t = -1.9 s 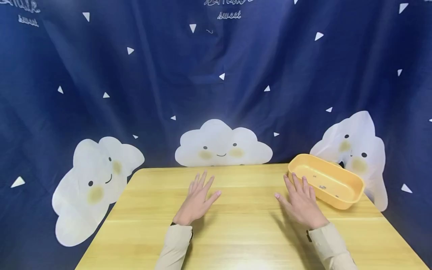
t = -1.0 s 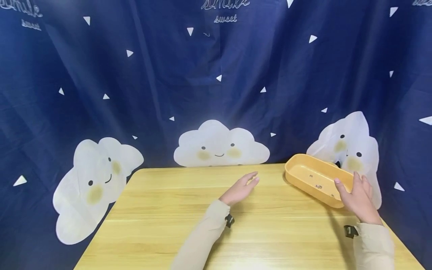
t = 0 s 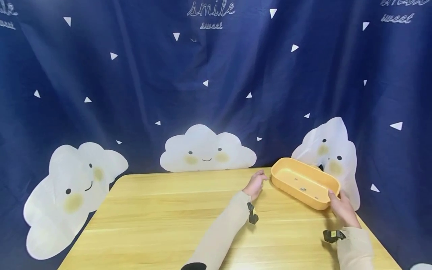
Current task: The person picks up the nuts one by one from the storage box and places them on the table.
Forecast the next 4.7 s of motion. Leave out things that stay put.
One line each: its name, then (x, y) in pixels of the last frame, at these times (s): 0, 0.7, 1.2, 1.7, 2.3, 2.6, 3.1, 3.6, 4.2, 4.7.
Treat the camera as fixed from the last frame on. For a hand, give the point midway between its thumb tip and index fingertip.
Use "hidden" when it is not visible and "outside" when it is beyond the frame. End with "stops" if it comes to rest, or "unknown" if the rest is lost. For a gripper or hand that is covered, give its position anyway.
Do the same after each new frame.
yellow plastic storage box: (305, 183) (304, 184) (296, 184) (283, 186) (270, 189) (270, 189) (270, 189) (265, 192) (259, 196) (255, 198)
left hand: (266, 175) (276, 177) (268, 181) (257, 187) (238, 193) (233, 181) (239, 179) (235, 185) (227, 191) (223, 194)

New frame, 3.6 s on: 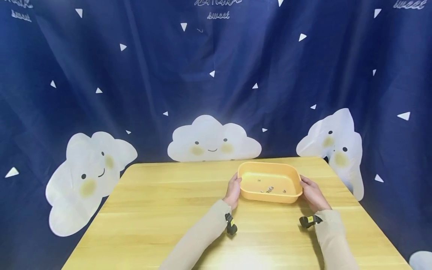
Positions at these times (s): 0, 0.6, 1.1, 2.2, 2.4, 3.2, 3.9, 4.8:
yellow plastic storage box: (269, 182) (263, 185) (259, 188) stops
left hand: (240, 175) (232, 180) (228, 183) (228, 184) (227, 184) (218, 183) (214, 181) (224, 179)
right hand: (301, 178) (293, 178) (288, 178) stops

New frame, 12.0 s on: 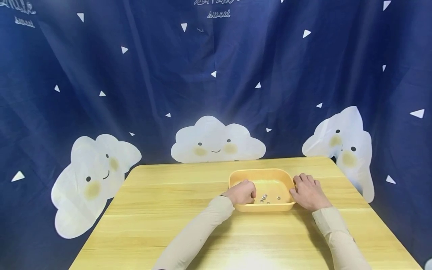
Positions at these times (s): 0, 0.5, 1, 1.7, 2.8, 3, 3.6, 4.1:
left hand: (250, 202) (251, 202) (247, 200) (237, 193) (211, 192) (207, 195) (202, 198) (201, 198)

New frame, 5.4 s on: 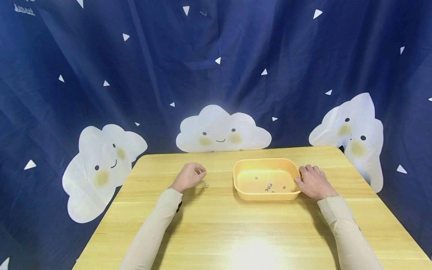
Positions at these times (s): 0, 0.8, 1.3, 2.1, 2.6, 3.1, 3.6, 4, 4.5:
left hand: (205, 174) (228, 170) (250, 174) (268, 185) (269, 191) (270, 193) (269, 192) (269, 190) (270, 188)

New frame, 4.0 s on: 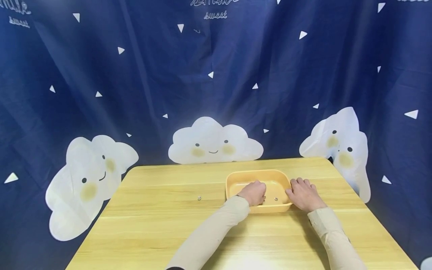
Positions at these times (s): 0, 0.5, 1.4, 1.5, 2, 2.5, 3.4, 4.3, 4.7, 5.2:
small silver metal nut: hidden hidden hidden hidden hidden hidden hidden hidden (249, 198) (240, 197)
left hand: (262, 201) (263, 198) (262, 202) (262, 201) (262, 201) (264, 204) (263, 201) (252, 199) (244, 195) (236, 192)

